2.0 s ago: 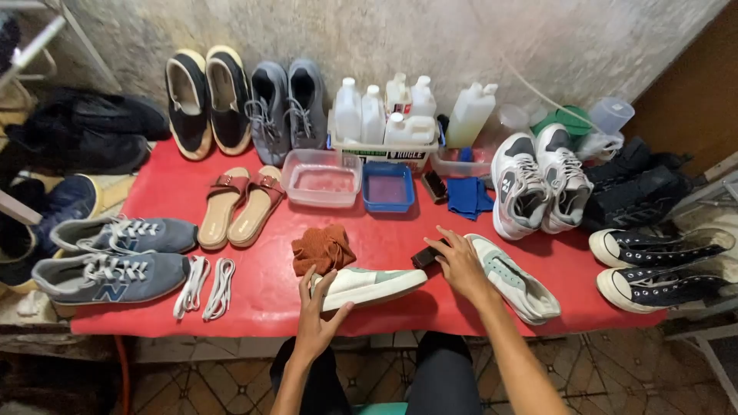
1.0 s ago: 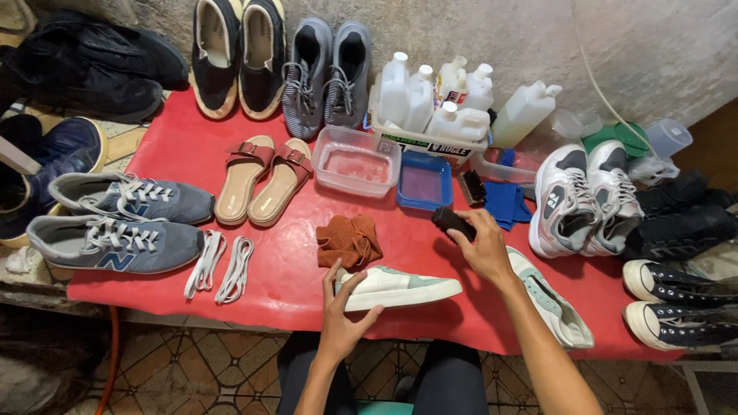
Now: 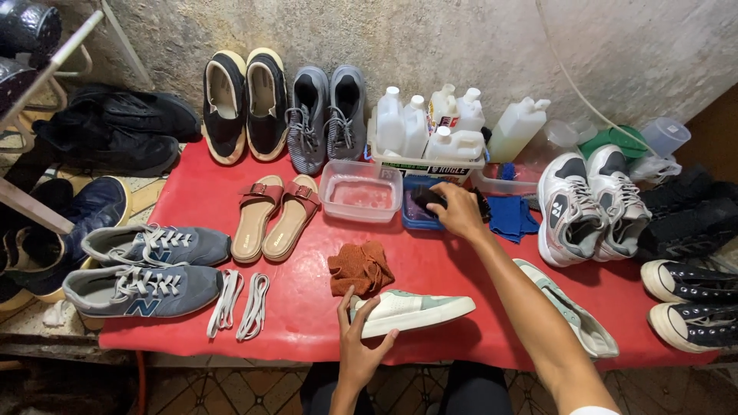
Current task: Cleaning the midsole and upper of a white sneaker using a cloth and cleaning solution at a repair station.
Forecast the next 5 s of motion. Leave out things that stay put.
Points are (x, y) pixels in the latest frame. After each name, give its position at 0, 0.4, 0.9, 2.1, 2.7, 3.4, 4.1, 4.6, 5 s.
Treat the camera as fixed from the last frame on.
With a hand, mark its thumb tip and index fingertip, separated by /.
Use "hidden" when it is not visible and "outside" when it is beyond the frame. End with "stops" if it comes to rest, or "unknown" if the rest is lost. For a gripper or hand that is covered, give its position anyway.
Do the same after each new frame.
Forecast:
black shoe brush: (429, 199) (438, 199) (458, 188) (454, 318) (451, 316) (472, 304) (450, 317) (476, 303) (449, 320)
left hand: (394, 330)/(382, 300) (395, 332)/(383, 301) (395, 333)/(382, 302) (420, 332)/(411, 297) (417, 331)/(405, 295) (414, 331)/(403, 295) (414, 331)/(404, 296) (422, 331)/(406, 297) (421, 331)/(406, 296)
right hand: (429, 205)/(432, 192) (437, 202)/(444, 192) (449, 198)/(467, 193) (436, 333)/(446, 307) (430, 331)/(436, 308) (448, 316)/(459, 295) (429, 325)/(437, 308) (457, 306)/(470, 284) (432, 330)/(442, 312)

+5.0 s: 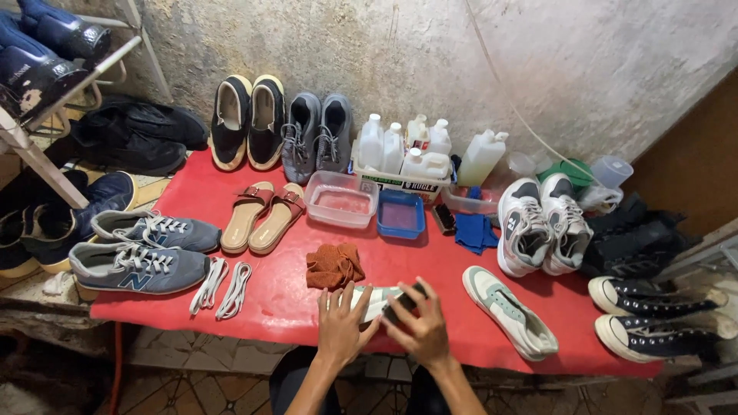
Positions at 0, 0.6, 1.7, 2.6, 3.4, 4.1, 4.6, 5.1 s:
black shoe brush: (404, 303) (405, 301) (420, 284) (422, 291) (413, 292) (412, 296) (407, 299) (435, 285)
right hand: (389, 312)/(398, 296) (384, 313)/(391, 294) (406, 286)/(409, 270) (406, 297)/(412, 281) (404, 296)/(412, 275) (395, 302)/(401, 290) (384, 308)/(393, 294) (422, 285)/(434, 268)

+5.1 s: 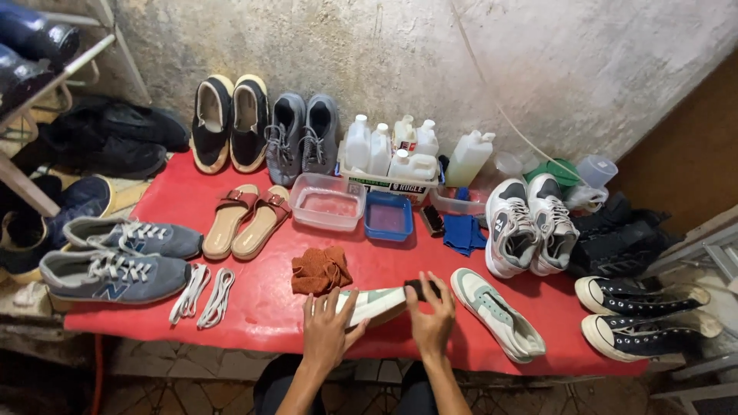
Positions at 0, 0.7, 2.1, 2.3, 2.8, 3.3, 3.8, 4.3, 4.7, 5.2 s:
black shoe brush: (422, 290) (398, 301) (423, 293) (407, 304) (415, 300) (419, 295) (394, 292) (405, 291) (374, 313) (389, 299)
left hand: (367, 318)/(354, 288) (375, 327)/(356, 289) (363, 328)/(355, 292) (362, 327)/(355, 292) (363, 326)/(354, 292) (365, 324)/(353, 291) (362, 324)/(355, 291) (362, 326)/(354, 291) (356, 328)/(353, 290) (363, 323)/(352, 290)
right hand: (409, 290)/(421, 273) (375, 313)/(381, 296) (407, 289)/(418, 274) (391, 315)/(396, 299) (406, 304)/(414, 285) (427, 287)/(424, 277) (377, 302)/(381, 279) (387, 294)/(391, 276) (357, 330)/(361, 307) (370, 307)/(376, 292)

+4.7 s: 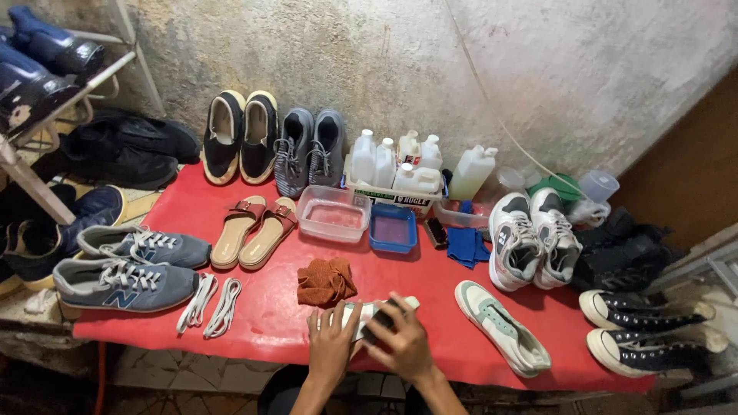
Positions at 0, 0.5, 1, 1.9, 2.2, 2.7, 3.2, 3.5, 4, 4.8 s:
black shoe brush: (379, 324) (394, 310) (416, 299) (410, 307) (404, 313) (417, 297) (415, 294) (408, 303) (395, 309) (422, 294)
right hand: (363, 341)/(367, 318) (376, 318)/(382, 303) (400, 301)/(408, 283) (393, 313)/(400, 300) (381, 323)/(387, 310) (405, 296)/(407, 281) (402, 294)/(403, 283) (392, 308)/(394, 294) (380, 322)/(387, 310) (408, 293)/(414, 280)

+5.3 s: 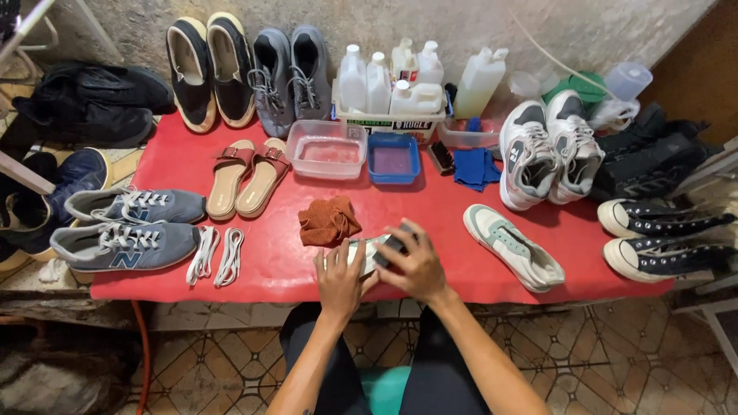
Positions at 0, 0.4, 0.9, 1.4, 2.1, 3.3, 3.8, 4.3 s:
white and green sneaker: (370, 255) (374, 252) (371, 254) (378, 250) (376, 252) (374, 250) (397, 271) (397, 273)
black shoe brush: (394, 247) (416, 233) (394, 248) (429, 228) (420, 227) (423, 293) (444, 329) (476, 319)
left hand: (378, 267)/(361, 241) (377, 266)/(359, 242) (378, 266)/(359, 242) (376, 266)/(358, 242) (376, 266)/(358, 242) (374, 275)/(353, 252) (368, 257)/(371, 204) (376, 283)/(358, 264)
right hand: (373, 264)/(374, 245) (402, 239)/(405, 221) (378, 260)/(379, 244) (418, 228)/(427, 211) (411, 232)/(414, 214) (435, 277)/(425, 264) (462, 307)/(432, 295) (502, 302)/(467, 293)

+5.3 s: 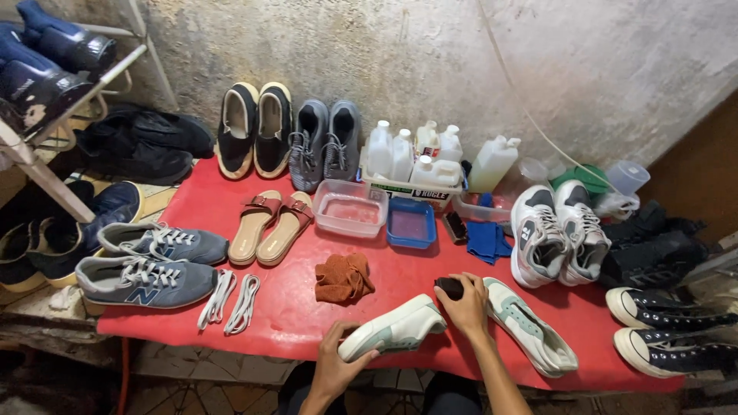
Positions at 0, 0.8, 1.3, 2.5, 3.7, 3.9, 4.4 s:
white and green sneaker: (393, 329) (380, 334) (384, 334) (402, 333) (402, 321) (405, 319) (412, 315)
rust-orange cloth: (344, 278) (338, 280) (413, 301) (356, 342) (319, 339) (323, 335) (363, 325)
left hand: (377, 351)/(362, 329) (373, 353)/(361, 332) (375, 352)/(362, 330) (375, 359)/(365, 325) (315, 312)/(331, 306) (324, 320)/(341, 308) (371, 335)/(355, 306)
right hand: (437, 289)/(448, 278) (349, 290)/(348, 282) (421, 298)/(415, 285) (376, 356)/(357, 352) (336, 331)/(317, 325) (348, 337)/(329, 335) (395, 332)/(374, 325)

